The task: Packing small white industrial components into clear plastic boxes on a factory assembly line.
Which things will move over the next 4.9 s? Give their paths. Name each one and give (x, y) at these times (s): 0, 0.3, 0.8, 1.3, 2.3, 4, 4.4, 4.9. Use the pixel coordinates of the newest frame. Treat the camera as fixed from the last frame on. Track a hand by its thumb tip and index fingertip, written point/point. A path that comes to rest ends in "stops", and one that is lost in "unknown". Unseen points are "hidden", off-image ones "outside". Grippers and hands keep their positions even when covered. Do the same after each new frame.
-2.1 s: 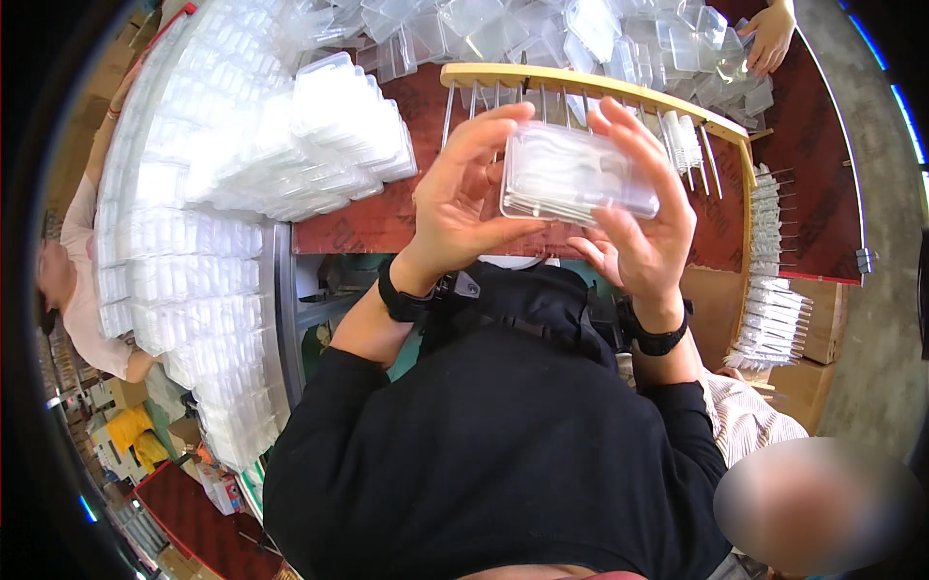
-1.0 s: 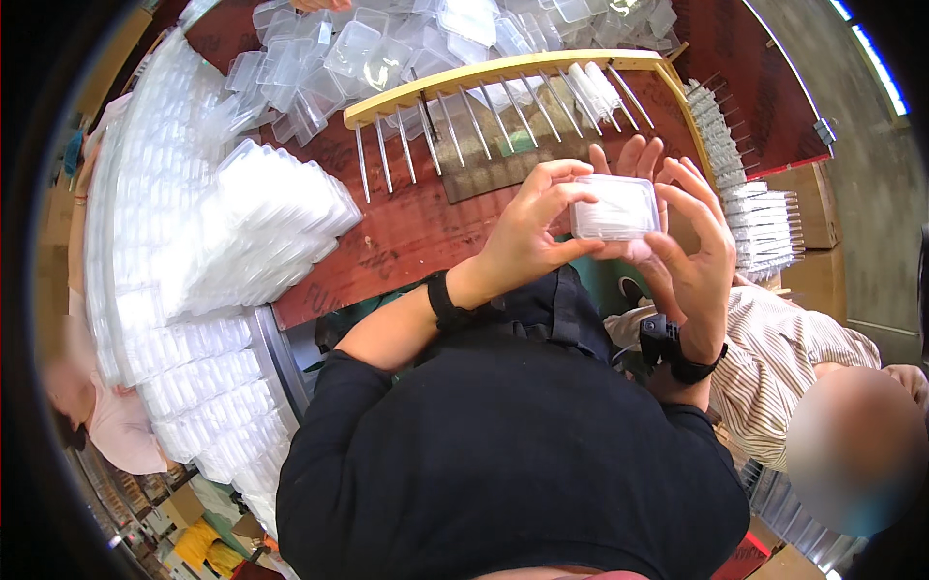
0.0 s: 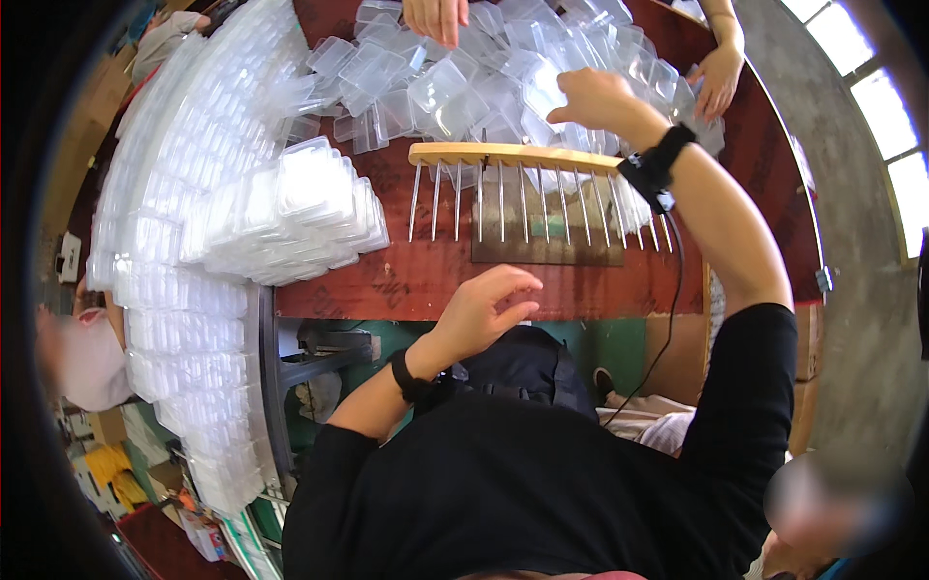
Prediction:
clear hinged plastic box: hidden hidden (621, 67) (596, 344) (616, 271) stops
bunch of white floss picks: (625, 211) (625, 211) (625, 211) (625, 211) (625, 211) (626, 217) (633, 240) (632, 268)
left hand: (534, 308)/(537, 285) (514, 302)/(515, 283) (535, 302)/(541, 284) (562, 323)/(573, 326) (597, 282)/(594, 283) (613, 235)/(602, 211) (618, 250)/(609, 228) (617, 286)/(611, 264)
right hand: (552, 119)/(573, 96) (552, 107)/(560, 100) (636, 70)/(643, 71) (630, 310)/(618, 319) (630, 312)/(629, 271) (619, 304)/(628, 274) (618, 301)/(629, 270) (616, 309)/(628, 274)

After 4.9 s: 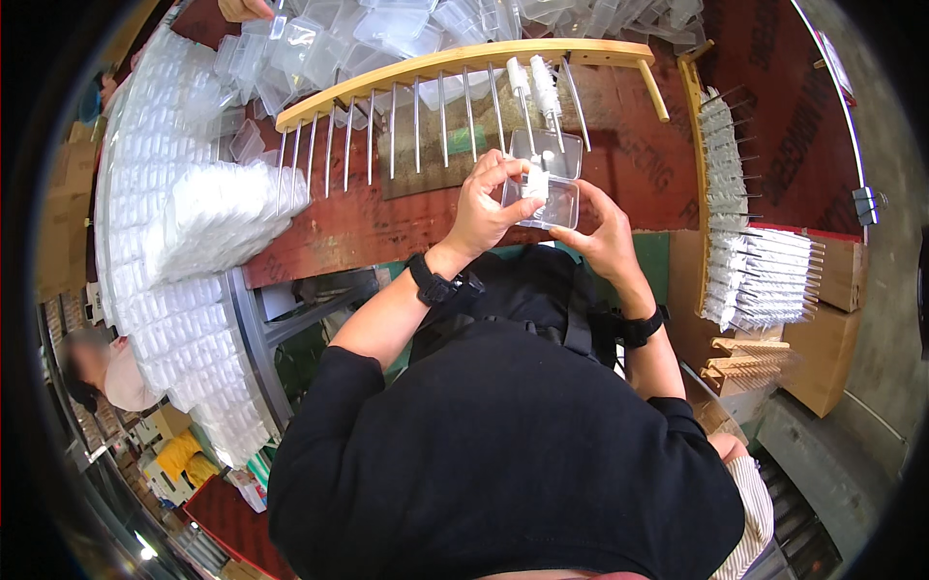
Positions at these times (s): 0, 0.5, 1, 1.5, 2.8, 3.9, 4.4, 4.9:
clear hinged plastic box: (543, 183) (545, 189) (561, 186) (564, 179) (554, 180) (536, 190) (535, 196) (551, 178)
bunch of white floss picks: (534, 183) (546, 209) (560, 200) (564, 191) (556, 194) hidden hidden hidden
small bunch of white floss picks: hidden hidden (521, 94) (521, 94) (518, 108) (529, 215) (535, 218) hidden
left hand: (541, 204)/(533, 175) (528, 227)/(525, 193) (524, 104)/(510, 75) (524, 111)/(501, 82) (514, 118)/(507, 113) (530, 211)/(523, 205) (516, 234)/(514, 220) (527, 200)/(521, 159)
right hand: (553, 231)/(572, 184) (557, 238)/(576, 190) (570, 231)/(583, 190) (573, 221)/(586, 180) (564, 223)/(581, 181) (547, 235)/(562, 190) (549, 244)/(562, 195) (562, 222)/(574, 177)

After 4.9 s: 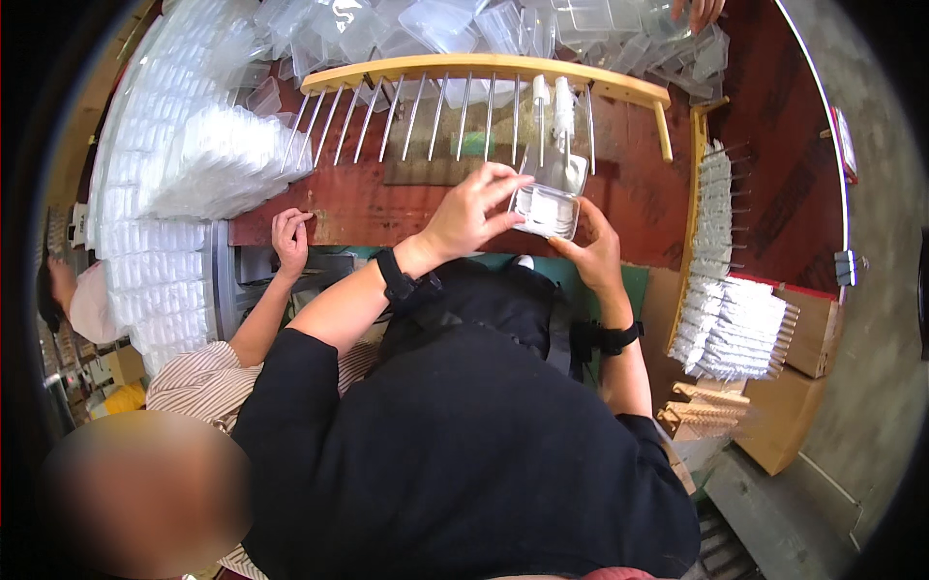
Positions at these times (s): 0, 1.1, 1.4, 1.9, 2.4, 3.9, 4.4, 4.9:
clear hinged plastic box: (549, 197) (567, 209) (566, 203) (555, 198) (542, 202) (550, 204) (551, 202) (557, 199)
bunch of white floss picks: (540, 93) (538, 104) (537, 104) (539, 128) (539, 177) (557, 218) (558, 216) (568, 218)
left hand: (522, 213)/(524, 173) (547, 127)/(542, 101) (545, 126)/(539, 100) (544, 153)/(540, 121) (543, 205)/(537, 161) (548, 236)/(556, 201) (546, 235)/(555, 198) (556, 217)/(563, 185)
right hand: (550, 241)/(569, 201) (570, 247)/(586, 214) (569, 241)/(582, 209) (561, 237)/(574, 204) (547, 240)/(564, 203) (546, 246)/(566, 204) (549, 244)/(569, 202) (553, 246)/(576, 202)

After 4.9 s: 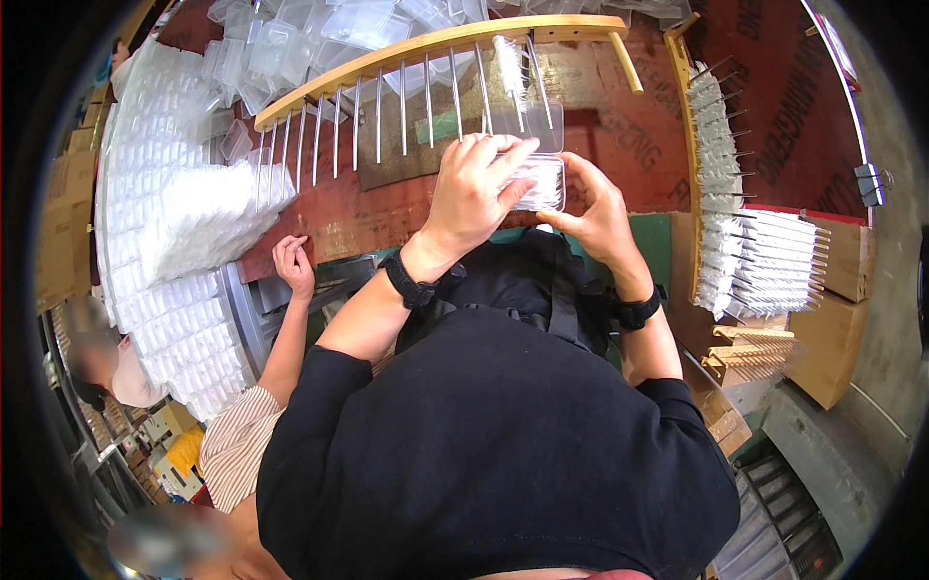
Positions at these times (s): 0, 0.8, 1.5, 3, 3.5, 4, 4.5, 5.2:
clear hinged plastic box: (531, 162) (521, 169) (540, 205) (496, 223) (509, 235) (505, 223) (507, 221) (499, 205)
left hand: (531, 183)/(531, 147) (487, 155)/(519, 162) (495, 160)/(551, 191) (476, 244)/(485, 167) (494, 242)/(507, 212) (487, 237)/(491, 201) (479, 235)/(488, 197) (469, 221)/(479, 180)
right hand: (539, 213)/(554, 161) (555, 189)/(579, 146) (583, 190)/(566, 166) (510, 258)/(511, 219) (512, 256)/(518, 218) (510, 245)/(511, 207) (507, 243)/(506, 203) (515, 235)/(521, 188)

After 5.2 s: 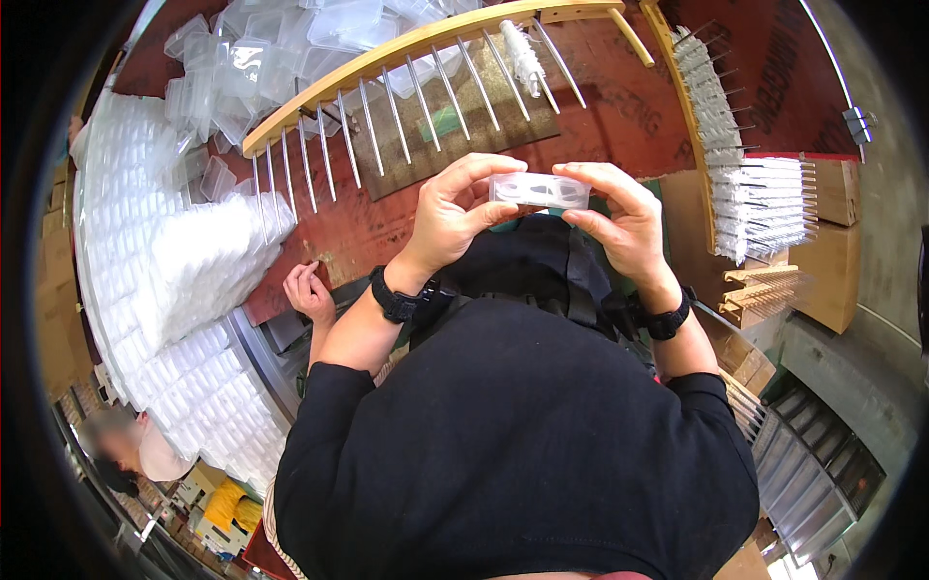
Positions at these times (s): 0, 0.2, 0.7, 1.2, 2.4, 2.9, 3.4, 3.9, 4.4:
clear hinged plastic box: (539, 190) (540, 193) (542, 202) (536, 202) (473, 201) (218, 252) (160, 318) (144, 363) hidden
left hand: (515, 211)/(517, 167) (512, 214)/(518, 170) (521, 222)/(522, 181) (520, 225)/(519, 184) (464, 240)/(453, 182) (242, 268)/(201, 277) (163, 312)/(149, 338) (137, 357)/(133, 378) (425, 274)/(417, 246)
right hand: (563, 217)/(564, 170) (567, 214)/(566, 175) (541, 230)/(536, 185) (538, 222)/(533, 185) (500, 228)/(487, 164) (476, 238)/(451, 212) (472, 244)/(455, 230) (458, 249)/(440, 235) (475, 212)/(464, 197)

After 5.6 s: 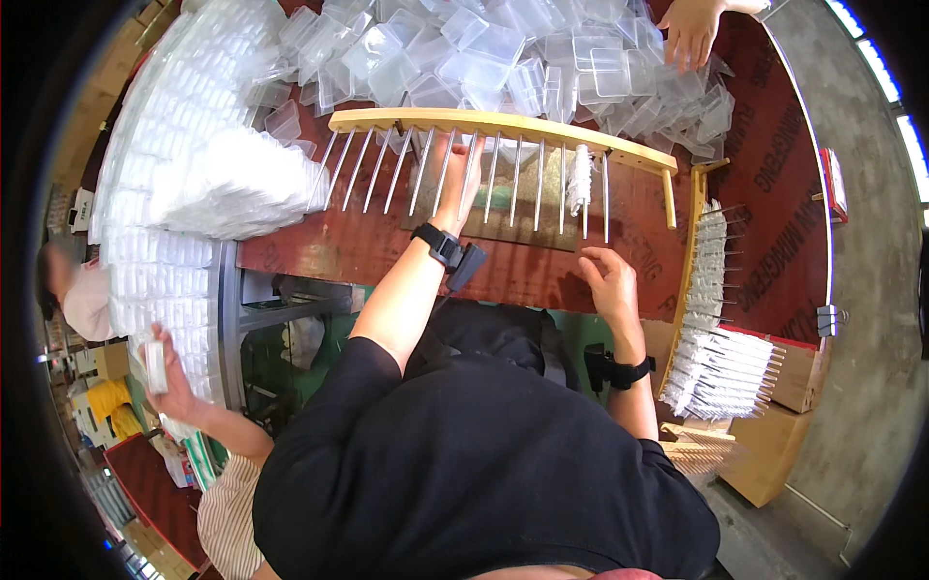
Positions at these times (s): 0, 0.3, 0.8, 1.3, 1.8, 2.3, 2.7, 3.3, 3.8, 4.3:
clear hinged plastic box: hidden (475, 147) (490, 201) (485, 219) (472, 238) (448, 241) (498, 270) (572, 254) (581, 241) (600, 237)
clear hinged plastic box: hidden hidden (501, 199) (500, 211) (484, 228) (548, 263) (650, 244) (651, 234) stops
left hand: (480, 136)/(465, 137) (468, 157)/(456, 156) (459, 223)/(452, 206) (465, 239)/(478, 241) (457, 251)/(470, 252) (415, 258)/(427, 238) (455, 277)/(473, 223) (540, 280)/(535, 236) (548, 256)/(545, 242) (569, 217)/(554, 173)
right hand: (584, 259)/(589, 251) (567, 264)/(572, 255) (515, 206)/(510, 210) (482, 245)/(503, 208) (470, 263)/(496, 211) (569, 276)/(556, 258) (637, 261)/(655, 254) (584, 272)/(580, 248) (610, 259)/(594, 246) (629, 254)/(617, 246)

